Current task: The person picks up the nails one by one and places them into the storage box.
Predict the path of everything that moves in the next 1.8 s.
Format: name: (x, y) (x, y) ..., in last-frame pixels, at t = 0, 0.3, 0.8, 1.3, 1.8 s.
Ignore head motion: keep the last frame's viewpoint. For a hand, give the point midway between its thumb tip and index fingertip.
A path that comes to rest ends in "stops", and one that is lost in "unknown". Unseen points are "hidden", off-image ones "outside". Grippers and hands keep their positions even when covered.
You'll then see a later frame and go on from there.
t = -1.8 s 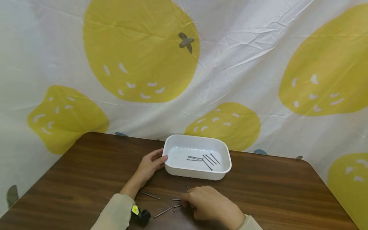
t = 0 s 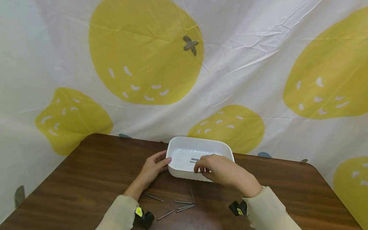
metal nail: (203, 173) (202, 165) (198, 164) stops
right hand: (201, 170) (200, 163) (197, 162) stops

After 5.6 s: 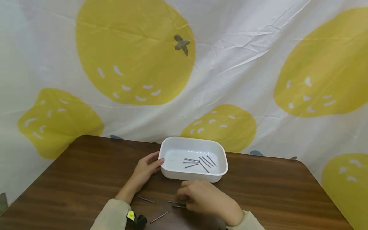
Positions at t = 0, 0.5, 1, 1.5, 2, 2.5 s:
metal nail: hidden hidden (194, 167) (193, 158) (190, 158) (188, 159)
right hand: (187, 197) (192, 182) (196, 164) (195, 155) (190, 156) (186, 156)

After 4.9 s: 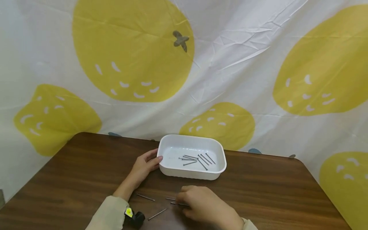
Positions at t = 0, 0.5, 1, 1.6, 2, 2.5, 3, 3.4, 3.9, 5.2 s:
metal nail: (179, 204) hidden hidden hidden hidden hidden hidden (190, 179) (191, 161) (186, 161)
right hand: (184, 203) (183, 200) (183, 198) (183, 196) (183, 198) (183, 197) (189, 191) (192, 177) (191, 160) (185, 159)

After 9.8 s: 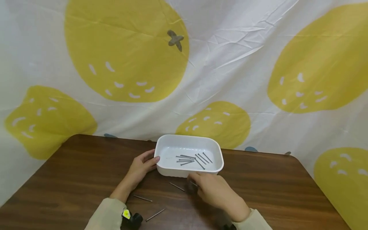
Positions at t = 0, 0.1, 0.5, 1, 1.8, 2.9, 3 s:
metal nail: (194, 185) (194, 182) (192, 166) (194, 153) (190, 150) (187, 155) (187, 156)
right hand: (198, 180) (197, 178) (195, 163) (193, 152) (188, 149) stops

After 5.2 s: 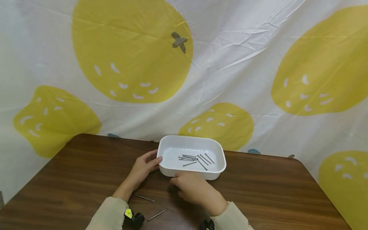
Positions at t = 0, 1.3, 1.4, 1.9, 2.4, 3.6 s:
metal nail: hidden hidden hidden hidden (186, 172) (186, 161)
right hand: (181, 185) (183, 191) (184, 190) (186, 186) (187, 169) (185, 160)

